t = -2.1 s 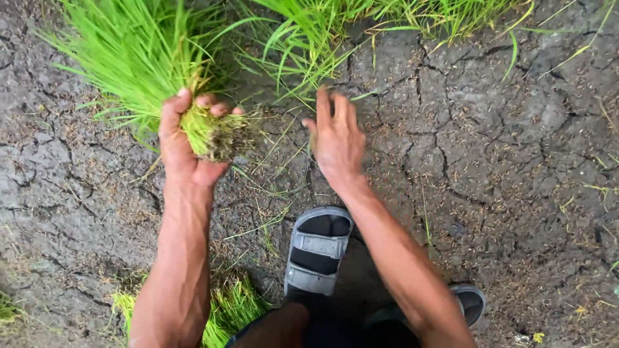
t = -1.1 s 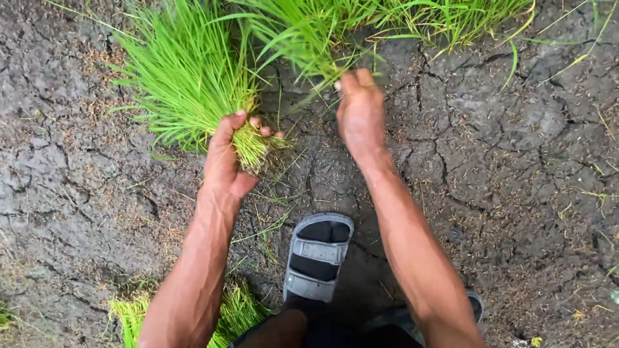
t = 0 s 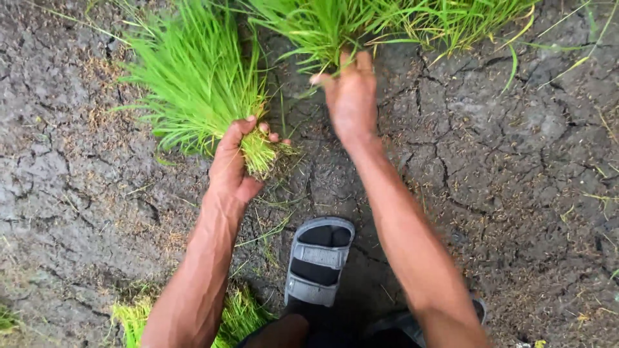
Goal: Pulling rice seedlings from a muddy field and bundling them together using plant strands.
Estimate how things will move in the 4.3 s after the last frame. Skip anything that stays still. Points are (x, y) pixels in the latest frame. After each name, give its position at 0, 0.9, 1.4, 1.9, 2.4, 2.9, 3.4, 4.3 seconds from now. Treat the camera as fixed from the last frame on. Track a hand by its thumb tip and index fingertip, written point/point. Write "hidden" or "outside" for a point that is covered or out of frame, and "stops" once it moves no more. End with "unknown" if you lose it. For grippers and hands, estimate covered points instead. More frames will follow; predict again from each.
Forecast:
large bundle of rice seedlings: (211, 92) (219, 91) (216, 86) (215, 83) (208, 94) (239, 97) (242, 110) (262, 114)
small tuft of rice seedlings: (319, 34) (289, 29) (296, 20) (303, 27) (302, 45) hidden hidden hidden
left hand: (250, 119)/(254, 119) (254, 113)/(259, 111) (252, 113)/(258, 111) (251, 109)/(257, 108) (249, 120)/(257, 116) (281, 157)/(293, 135) (292, 130)/(299, 131) (333, 158)/(319, 129)
right hand: (322, 71)/(332, 53) (342, 46)/(336, 24) (313, 38)/(322, 13) (312, 29)/(306, 30) (305, 85)/(312, 80) (307, 168)/(311, 169) (376, 161)/(364, 139) (403, 162)/(364, 140)

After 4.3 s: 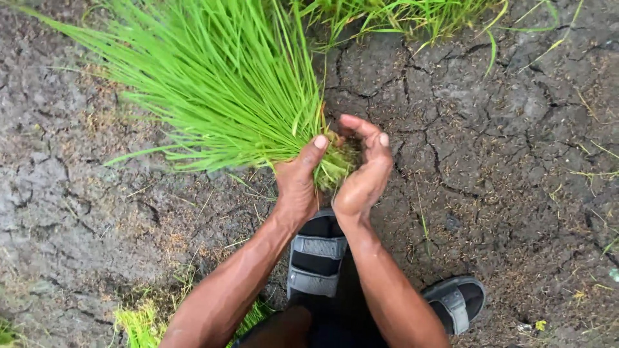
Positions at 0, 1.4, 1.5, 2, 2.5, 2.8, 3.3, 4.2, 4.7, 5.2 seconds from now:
large bundle of rice seedlings: (253, 102) (85, 137) (85, 171) outside outside outside outside hidden hidden hidden
left hand: (323, 138)/(309, 113) (97, 170)/(96, 167) (99, 215)/(95, 211) outside outside outside/(145, 342) outside (248, 205)/(206, 161) (326, 163)/(330, 126) (452, 113)/(427, 89)
right hand: (389, 138)/(352, 121) (368, 148)/(367, 133) (351, 147)/(348, 135) (240, 186)/(232, 178) (219, 201)/(212, 195) (225, 195)/(218, 190) (237, 179)/(229, 174) (333, 159)/(308, 112) (467, 93)/(470, 83) (573, 21)/(565, 19)

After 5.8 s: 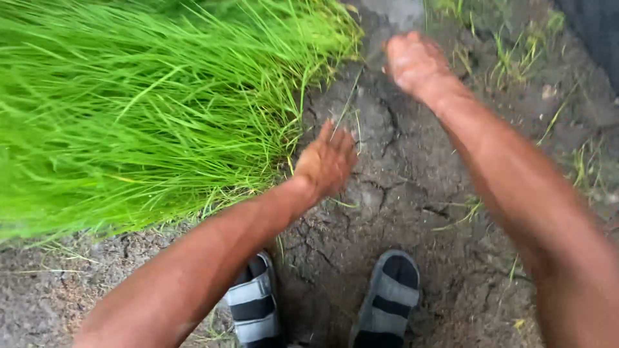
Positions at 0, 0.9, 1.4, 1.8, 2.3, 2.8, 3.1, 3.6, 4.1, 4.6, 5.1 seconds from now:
handful of rice seedlings: hidden (367, 34) (342, 40) (410, 20) (384, 12) (361, 4) (346, 22) (342, 9) (319, 26) outside (330, 5)
left hand: (348, 176)/(357, 157) (326, 108)/(334, 71) (340, 101)/(360, 74) (358, 95)/(370, 58) (373, 94)/(386, 72) (347, 80)/(330, 51) (348, 84)/(334, 55) (335, 82)/(324, 51) (330, 87)/(320, 57) (331, 76)/(329, 45) (341, 83)/(342, 47)
right hand: (388, 76)/(390, 70) (387, 56)/(385, 52) (367, 64)/(369, 62) (403, 44)/(405, 38) (402, 35)/(399, 32) (365, 50)/(379, 15) (377, 41)/(371, 24) (380, 29)/(375, 17) (355, 55)/(346, 43) (356, 25)/outside (368, 20)/(361, 14)

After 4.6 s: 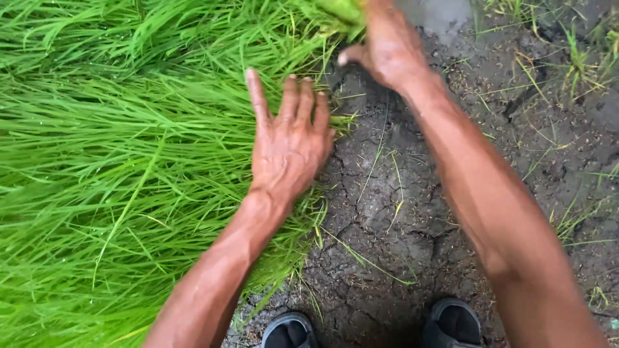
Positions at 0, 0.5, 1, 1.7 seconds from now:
handful of rice seedlings: (339, 12) (307, 29) (274, 54) (289, 68)
left hand: (325, 128)/(315, 91) (339, 128)/(331, 83) (311, 127)/(289, 87) (329, 171)/(339, 135)
right hand: (343, 51)/(351, 4) (356, 35)/(347, 30) (327, 76)/(315, 68) (336, 94)/(322, 77)

